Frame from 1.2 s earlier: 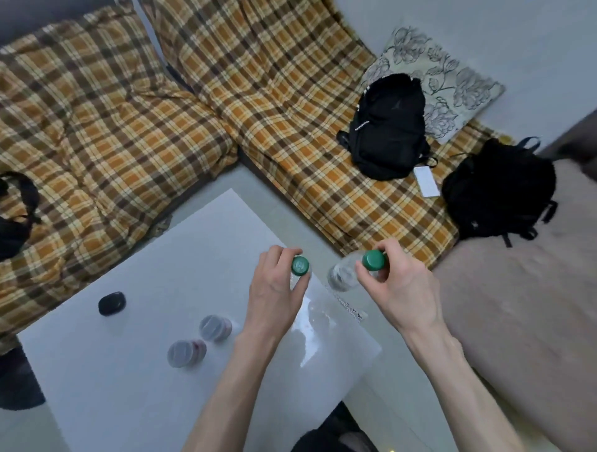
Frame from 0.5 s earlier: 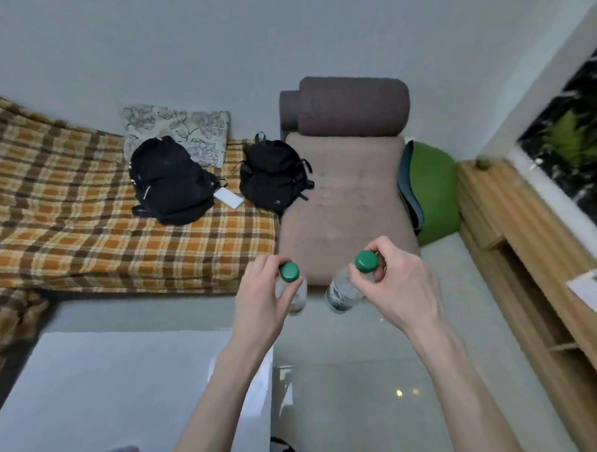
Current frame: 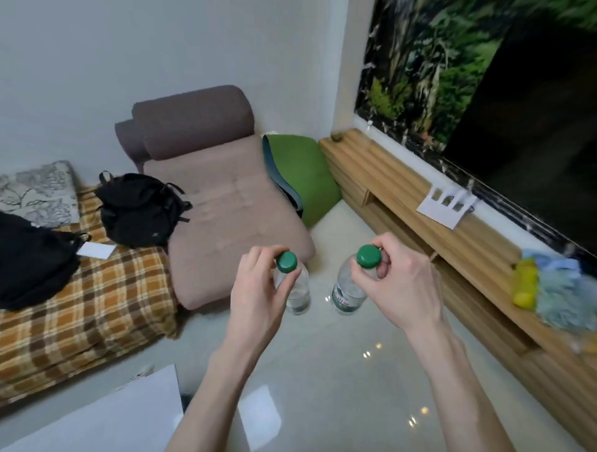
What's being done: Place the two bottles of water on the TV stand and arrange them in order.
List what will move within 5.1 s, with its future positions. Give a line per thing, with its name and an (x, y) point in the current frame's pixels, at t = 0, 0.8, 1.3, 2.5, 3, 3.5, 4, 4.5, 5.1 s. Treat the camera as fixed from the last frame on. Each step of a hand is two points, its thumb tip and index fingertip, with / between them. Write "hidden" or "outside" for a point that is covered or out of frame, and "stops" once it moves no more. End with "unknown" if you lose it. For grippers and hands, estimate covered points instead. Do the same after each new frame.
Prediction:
clear water bottle with green cap: (294, 282) outside outside outside outside outside outside outside outside
clear water bottle with green cap: (355, 281) outside outside outside outside outside outside outside outside
left hand: (296, 272)/(288, 256) outside outside outside outside outside outside outside outside
right hand: (352, 265)/(375, 261) outside outside outside outside outside outside outside outside

